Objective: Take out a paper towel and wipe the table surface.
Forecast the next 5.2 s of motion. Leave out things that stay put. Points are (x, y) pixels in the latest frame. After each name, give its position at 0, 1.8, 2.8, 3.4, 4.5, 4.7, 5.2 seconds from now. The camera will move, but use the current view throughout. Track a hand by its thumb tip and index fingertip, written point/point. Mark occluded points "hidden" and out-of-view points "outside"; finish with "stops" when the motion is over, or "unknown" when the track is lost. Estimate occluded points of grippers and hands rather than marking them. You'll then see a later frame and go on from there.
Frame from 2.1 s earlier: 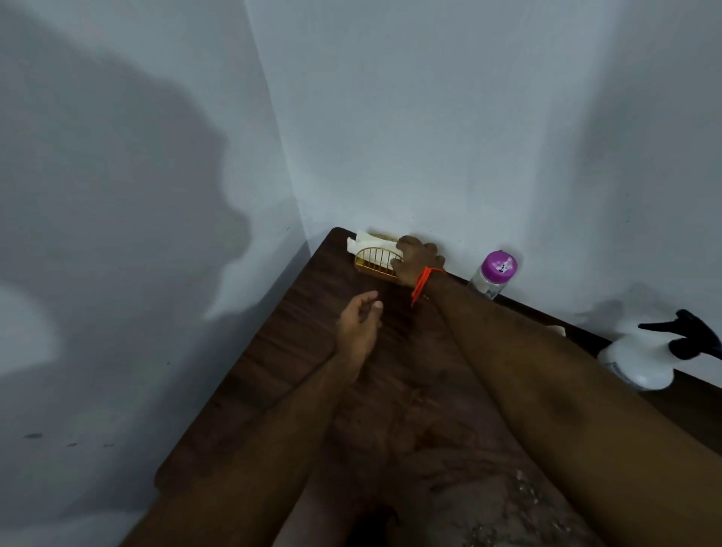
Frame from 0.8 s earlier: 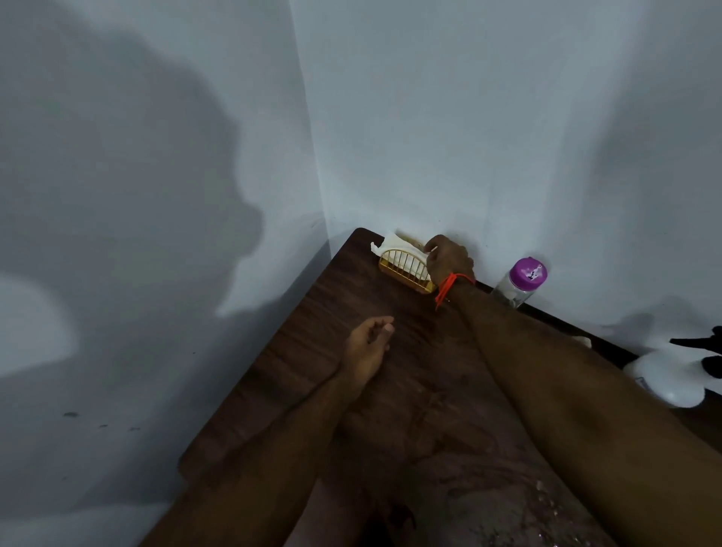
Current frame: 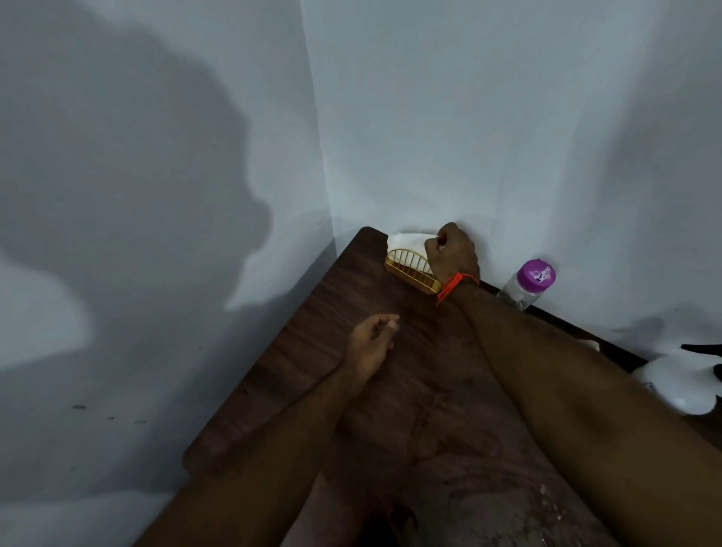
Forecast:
white paper towel: (411, 247) (539, 494) (546, 402) (558, 437) (568, 454) (565, 441) (566, 441)
white paper towel: hidden (460, 424) (437, 332) (414, 244) (440, 274) (444, 271) (426, 262)
left hand: (391, 322)/(397, 315) (477, 445)/(496, 470) (417, 342)/(416, 348) (413, 261)/(374, 233) (463, 254)/(422, 265) (461, 256)/(425, 265) (499, 381)/(489, 377)
right hand: (435, 239)/(439, 241) (554, 476)/(580, 479) (592, 391)/(585, 394) (595, 411)/(596, 427) (606, 432)/(603, 450) (607, 423)/(603, 436) (612, 438)/(609, 441)

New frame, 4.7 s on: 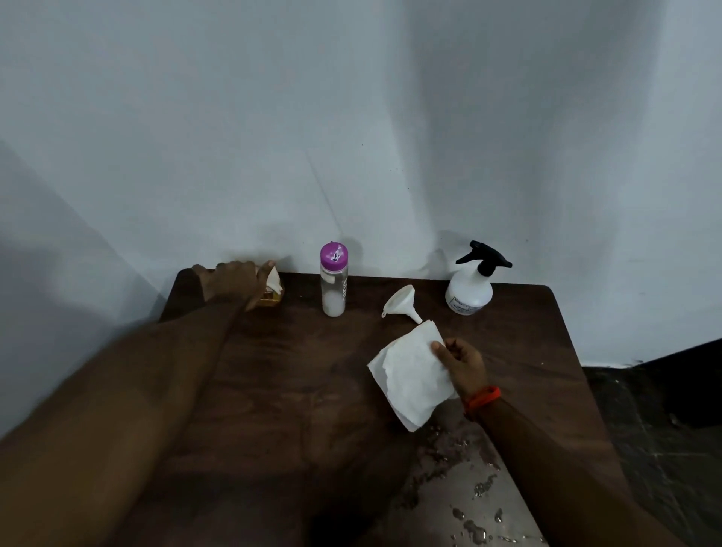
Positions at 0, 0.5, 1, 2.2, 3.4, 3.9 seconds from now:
white paper towel: (412, 374) (408, 373) (463, 435) (476, 412) (461, 388) (401, 406)
white paper towel: (273, 281) (251, 280) stops
left hand: (272, 264)/(248, 285) (338, 359)/(332, 360) (448, 458)/(423, 437) (498, 467)/(476, 416) (481, 444)/(452, 398) (423, 466)/(393, 418)
right hand: (432, 344)/(435, 354) (436, 354)/(436, 357) (484, 430)/(487, 410) (478, 442)/(482, 405) (458, 423)/(461, 386) (405, 442)/(403, 404)

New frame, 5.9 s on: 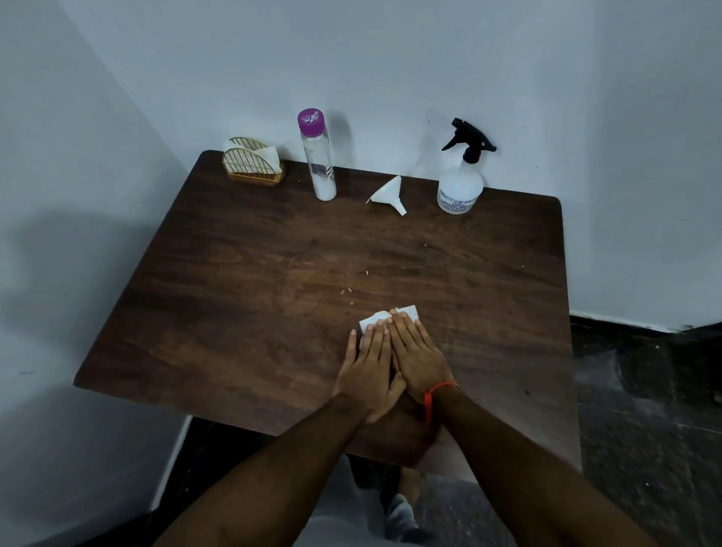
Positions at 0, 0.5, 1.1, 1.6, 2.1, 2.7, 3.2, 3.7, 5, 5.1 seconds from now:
white paper towel: (388, 318) (390, 283) (392, 247) (339, 297) (365, 338) (394, 349) (394, 348) (341, 315) (442, 270) (442, 261)
left hand: (402, 371)/(386, 328) (401, 349)/(390, 313) (363, 286)/(359, 259) (341, 309)/(335, 284) (358, 331)/(352, 305) (354, 338)/(348, 315) (344, 350)/(342, 326) (303, 329)/(306, 310) (354, 329)/(352, 309) (351, 325)/(347, 306)

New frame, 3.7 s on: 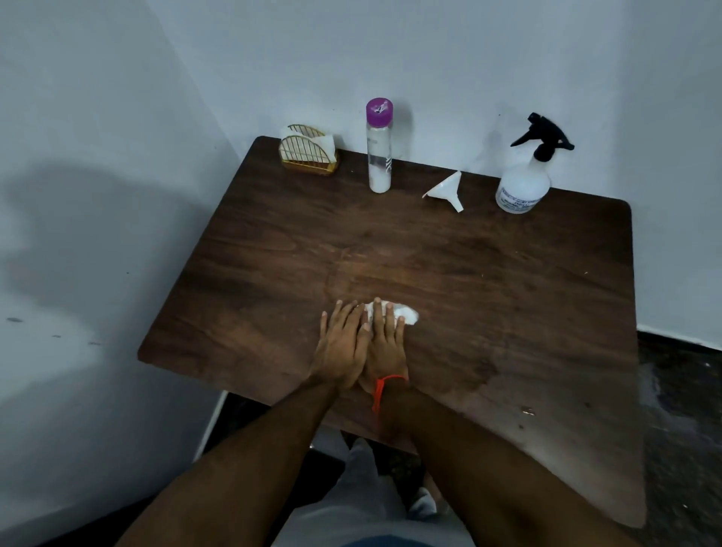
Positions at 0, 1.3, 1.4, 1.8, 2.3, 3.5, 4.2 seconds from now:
white paper towel: (395, 312) (501, 273) (501, 263) (454, 248) (397, 321) (439, 352) (516, 323)
left hand: (362, 324)/(361, 305) (415, 328)/(409, 308) (411, 324)/(403, 304) (399, 293)/(392, 274) (370, 319)/(360, 300) (443, 325)/(442, 306) (524, 326)/(525, 326)
right hand: (351, 343)/(368, 309) (459, 290)/(488, 266) (458, 278)/(489, 254) (412, 270)/(437, 244) (382, 376)/(381, 331) (442, 354)/(435, 340) (524, 323)/(523, 311)

